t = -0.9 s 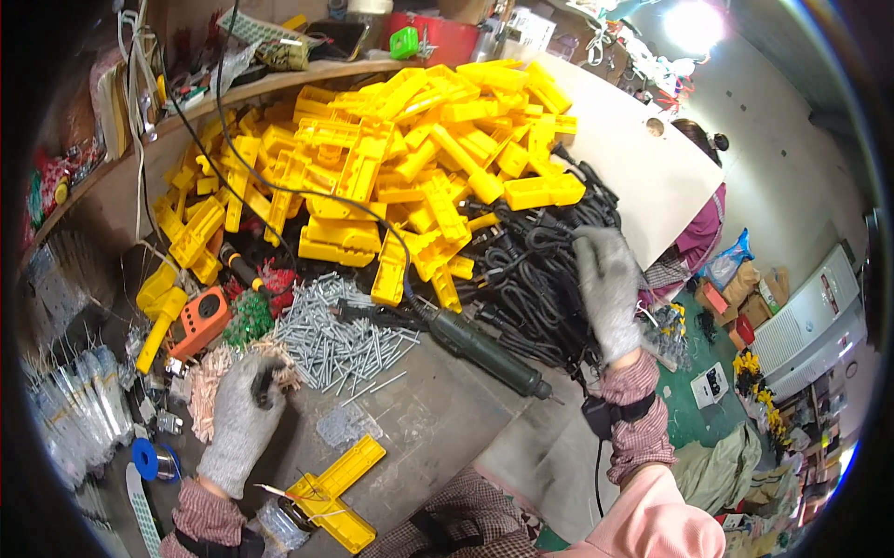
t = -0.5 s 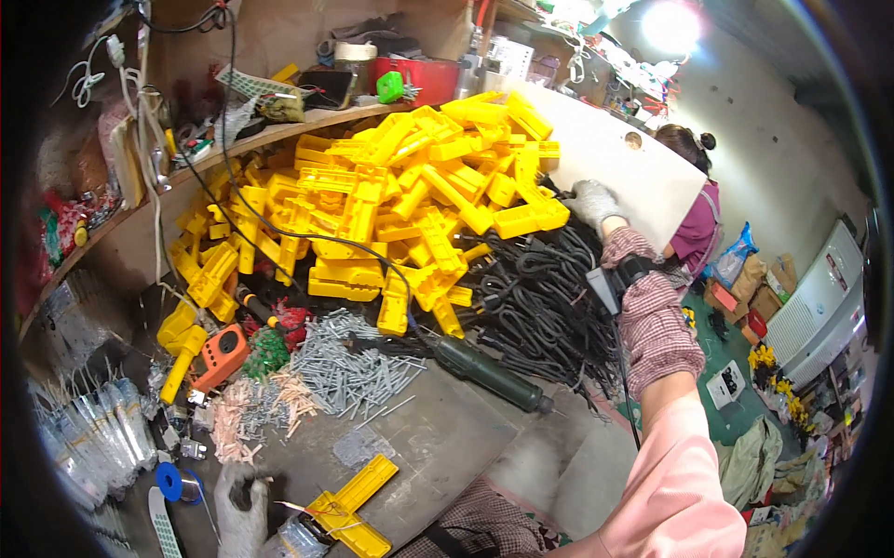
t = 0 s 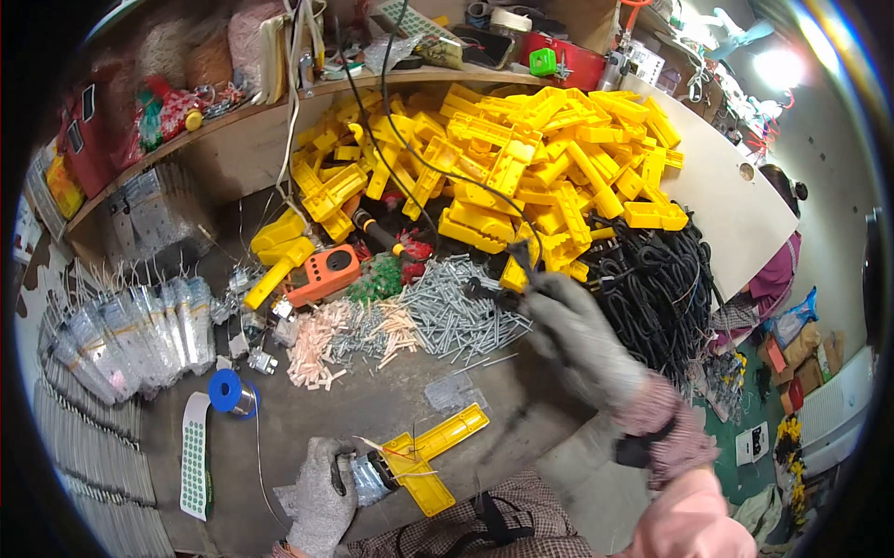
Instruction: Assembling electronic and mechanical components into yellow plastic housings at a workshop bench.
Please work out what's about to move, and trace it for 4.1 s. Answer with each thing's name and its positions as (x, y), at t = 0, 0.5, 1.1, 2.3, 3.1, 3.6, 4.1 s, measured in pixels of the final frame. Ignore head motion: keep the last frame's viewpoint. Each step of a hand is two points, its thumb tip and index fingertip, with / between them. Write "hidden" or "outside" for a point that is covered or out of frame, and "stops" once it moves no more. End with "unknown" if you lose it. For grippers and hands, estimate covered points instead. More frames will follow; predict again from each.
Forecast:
black power cord with plug: (528, 276) (496, 309) (485, 306) stops
left hand: (339, 461)/(345, 454) (327, 457)/(333, 453) (325, 453)/(330, 446) (347, 382)/(350, 372) (360, 403)/(374, 375) (361, 390)/(360, 377) (370, 399)/(366, 384)
right hand: (530, 301)/(527, 298) (491, 477)/(451, 472) (492, 445)/(477, 439) (387, 384)/(390, 378) (388, 390)/(388, 381) (389, 393)/(389, 384) (384, 397)/(385, 382)

